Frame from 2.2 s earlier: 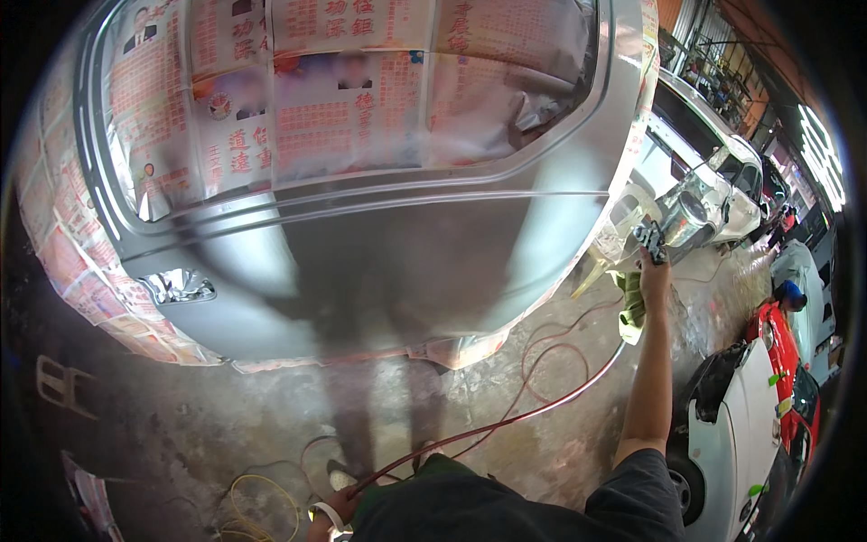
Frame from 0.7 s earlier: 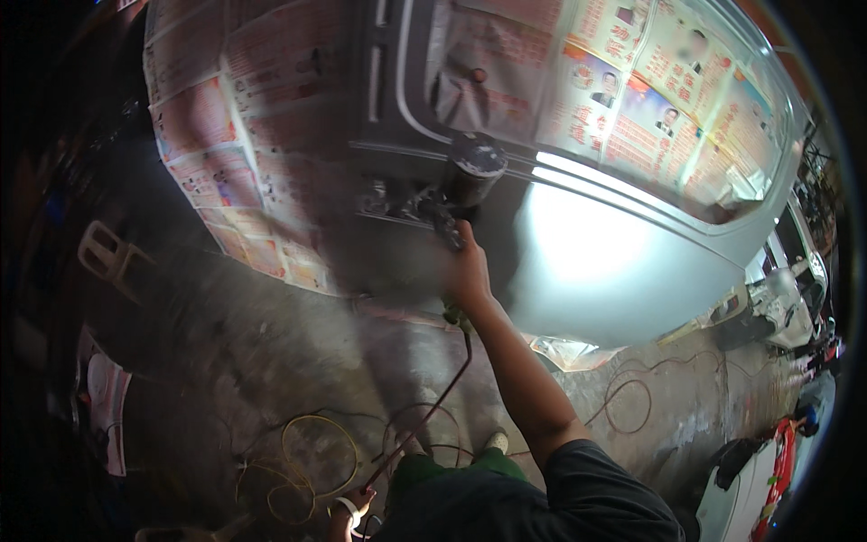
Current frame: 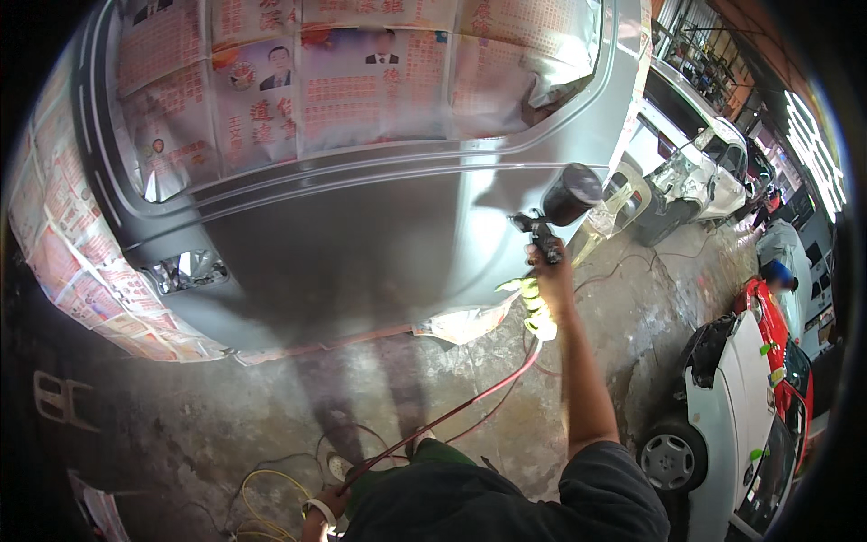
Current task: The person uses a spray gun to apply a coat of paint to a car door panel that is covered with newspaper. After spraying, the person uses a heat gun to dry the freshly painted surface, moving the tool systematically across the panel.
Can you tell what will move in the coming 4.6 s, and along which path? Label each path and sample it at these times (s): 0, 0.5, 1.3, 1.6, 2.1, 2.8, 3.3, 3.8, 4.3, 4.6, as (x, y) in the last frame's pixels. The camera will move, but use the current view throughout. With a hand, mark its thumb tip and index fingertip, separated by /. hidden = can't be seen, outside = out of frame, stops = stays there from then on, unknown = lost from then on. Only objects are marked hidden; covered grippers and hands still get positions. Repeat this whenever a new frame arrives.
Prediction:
paint spray gun with metal cup: (549, 222) (646, 221) (371, 263) (237, 292) (264, 306) (569, 256) (624, 253) (508, 274) (252, 313) (173, 320)
red air hose: (458, 409) (504, 402) (359, 454) (308, 467) (324, 476) (452, 436) (490, 426) (422, 452) (319, 474) (282, 476)
left hand: (351, 493)/(347, 493) (375, 488)/(370, 491) (285, 525)/(290, 526) (264, 534)/(267, 534) (274, 531)/(275, 531) (355, 505)/(351, 507) (377, 508)/(370, 510) (333, 518)/(331, 516) (275, 539)/(278, 539) outside
right hand: (530, 247)/(536, 245) (629, 233)/(633, 235) (353, 296)/(367, 289) (231, 324)/(243, 313) (255, 340)/(272, 329) (552, 279)/(557, 279) (610, 265)/(612, 266) (491, 296)/(500, 295) (247, 339)/(261, 334) (173, 346)/(185, 336)

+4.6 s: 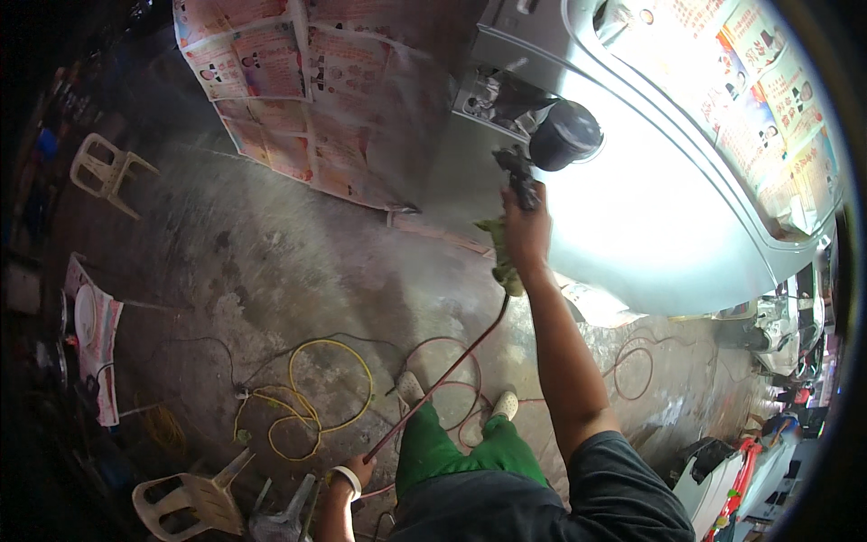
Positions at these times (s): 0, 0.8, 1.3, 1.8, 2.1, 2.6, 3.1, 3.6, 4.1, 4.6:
paint spray gun with metal cup: (530, 163) (632, 247) (724, 332) (740, 352) (731, 345) (694, 313) (565, 222) (494, 198) (654, 294) (710, 342)
red air hose: (442, 381) (491, 396) (584, 415) (617, 418) (599, 415) (556, 410) (478, 390) (450, 380) (525, 414) (588, 415)
left hand: (375, 459)/(370, 459) (419, 454)/(411, 453) (516, 457)/(499, 458) (547, 455)/(529, 456) (523, 457)/(509, 458) (476, 459)/(463, 458) (417, 460)/(409, 460) (410, 458)/(401, 460) (461, 458)/(451, 458) (528, 453)/(515, 455)
right hand: (506, 189)/(521, 188) (612, 267)/(616, 270) (710, 340)/(711, 340) (729, 354)/(729, 356) (721, 348)/(720, 350) (680, 324)/(680, 326) (548, 249)/(558, 243) (479, 227)/(491, 219) (640, 313)/(644, 311) (698, 350)/(698, 350)

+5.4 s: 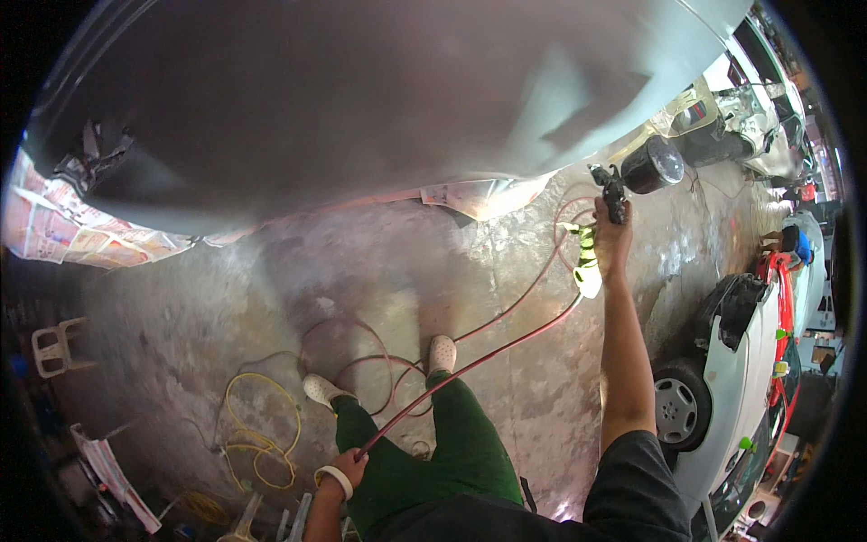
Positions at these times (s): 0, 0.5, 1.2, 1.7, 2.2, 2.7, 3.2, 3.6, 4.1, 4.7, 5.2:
paint spray gun with metal cup: (622, 182) (356, 193) (127, 254) (251, 214) (552, 193) (644, 195) (546, 198) (342, 214) (171, 252) (253, 234) (467, 212)
red air hose: (471, 366) (370, 392) (282, 381) (348, 396) (451, 374) (492, 355) (435, 373) (361, 387) (288, 379) (314, 365) (395, 331)
left hand: (367, 455)/(361, 456) (313, 468)/(314, 468) (290, 472)/(294, 468) (318, 470)/(315, 458) (378, 453)/(373, 442) (401, 451)/(388, 435) (364, 454)/(357, 456) (323, 460)/(322, 461) (297, 451)/(300, 454) (269, 408)/(268, 406) (307, 336)/(304, 333)
right hand: (600, 200)/(605, 202) (341, 236)/(362, 232) (134, 283)/(139, 267) (246, 255)/(260, 238) (532, 225)/(540, 219) (624, 206)/(628, 210) (524, 222)/(536, 224) (332, 250)/(348, 240) (175, 280)/(183, 266) (254, 267)/(264, 252) (451, 232)/(460, 228)

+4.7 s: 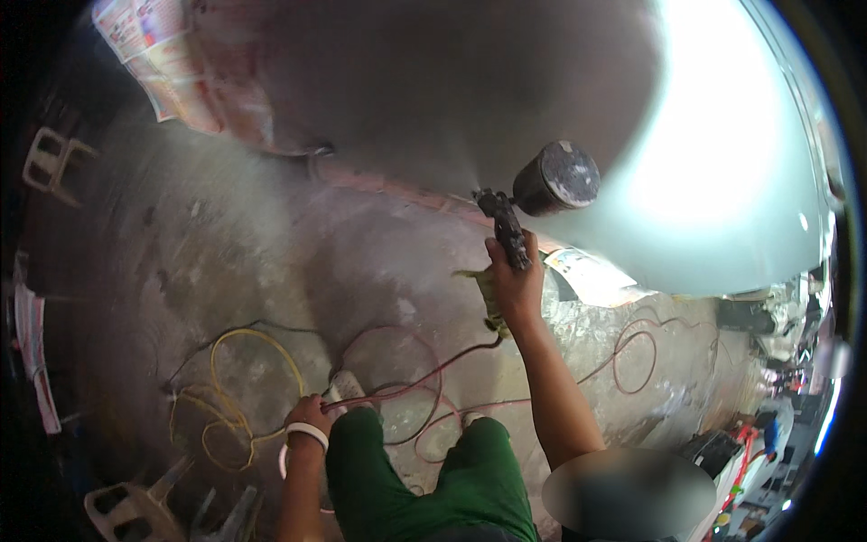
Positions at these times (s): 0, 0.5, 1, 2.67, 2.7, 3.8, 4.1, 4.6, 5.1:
paint spray gun with metal cup: (515, 206) (663, 304) (699, 343) (354, 176) (361, 179) (677, 336) (667, 334) (590, 276) (413, 206)
red air hose: (417, 382) (505, 376) (554, 378) (414, 321) (418, 323) (546, 379) (546, 385) (468, 389) (426, 344)
left hand: (323, 411)/(320, 406) (413, 342)/(406, 337) (462, 356)/(458, 347) (393, 386)/(393, 377) (393, 385)/(394, 376) (441, 361)/(440, 353) (434, 368)/(433, 358) (413, 391)/(411, 384) (408, 402)/(406, 393)
right hand: (491, 244)/(506, 234) (643, 314)/(646, 314) (686, 342)/(687, 343) (351, 207)/(368, 190) (355, 208)/(372, 192) (662, 338)/(664, 339) (651, 338)/(658, 338) (573, 294)/(578, 290) (404, 231)/(416, 220)

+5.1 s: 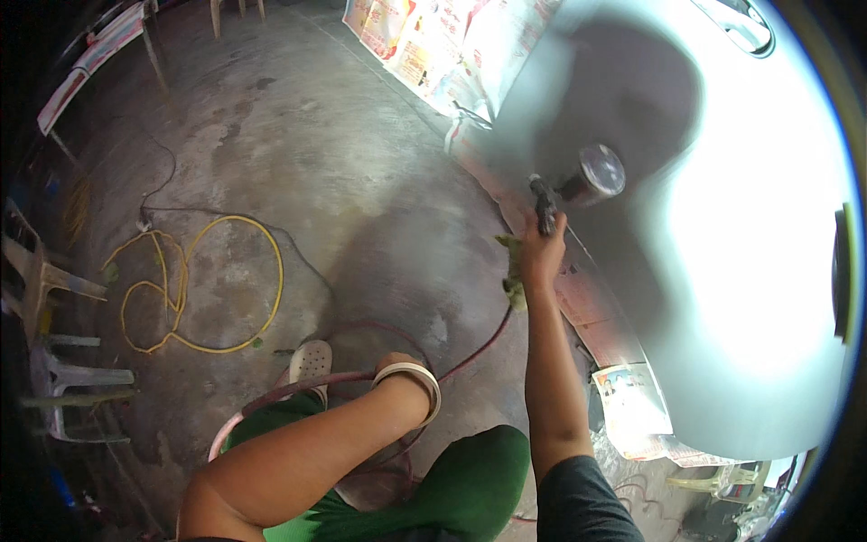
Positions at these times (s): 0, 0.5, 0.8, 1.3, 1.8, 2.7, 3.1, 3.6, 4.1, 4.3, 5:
paint spray gun with metal cup: (557, 195) (575, 208) (650, 345) (684, 467) (672, 491) (551, 220) (501, 176) (589, 304) (635, 436) (643, 467) (641, 439)
red air hose: (477, 352) (495, 367) (514, 442) (556, 495) (551, 498) (477, 361) (457, 340) (512, 419) (531, 472) (524, 477) (555, 479)
left hand: (401, 410)/(402, 400) (401, 402)/(407, 395) (421, 402)/(422, 396) (440, 412)/(441, 402) (440, 417)/(442, 407) (409, 437)/(403, 430) (389, 423)/(384, 416) (413, 423)/(409, 416) (418, 400)/(414, 395) (417, 396)/(414, 388) (415, 440)/(419, 430)
right hand: (534, 213)/(547, 216) (549, 230)/(564, 233) (625, 357)/(631, 358) (665, 470)/(664, 472) (657, 487)/(658, 492) (527, 238)/(542, 234) (482, 198)/(498, 193) (565, 322)/(580, 315) (613, 437)/(623, 440) (627, 463)/(630, 466) (620, 440)/(626, 441)

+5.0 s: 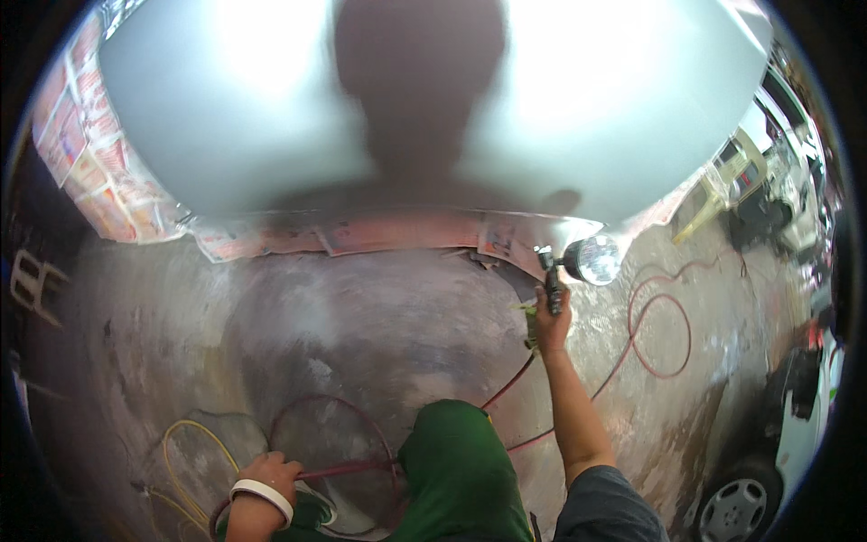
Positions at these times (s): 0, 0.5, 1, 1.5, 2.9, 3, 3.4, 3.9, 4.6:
paint spray gun with metal cup: (561, 268) (261, 241) (159, 268) hidden (44, 145) (45, 166) (100, 242) (150, 245) (58, 150)
red air hose: (488, 402) (262, 395) (261, 414) (194, 520) (74, 299) (78, 287) (81, 282) (111, 274) (98, 244)
left hand: (291, 485)/(297, 474) (275, 492)/(278, 487) (243, 478)/(252, 470) (156, 529)/(162, 522) (51, 273)/(56, 276) (53, 265)/(57, 269) (48, 276)/(52, 277) (51, 278)/(55, 281) (51, 256)/(55, 260)
right hand: (538, 292)/(550, 285) (258, 270)/(269, 255) (164, 308)/(160, 272) unknown

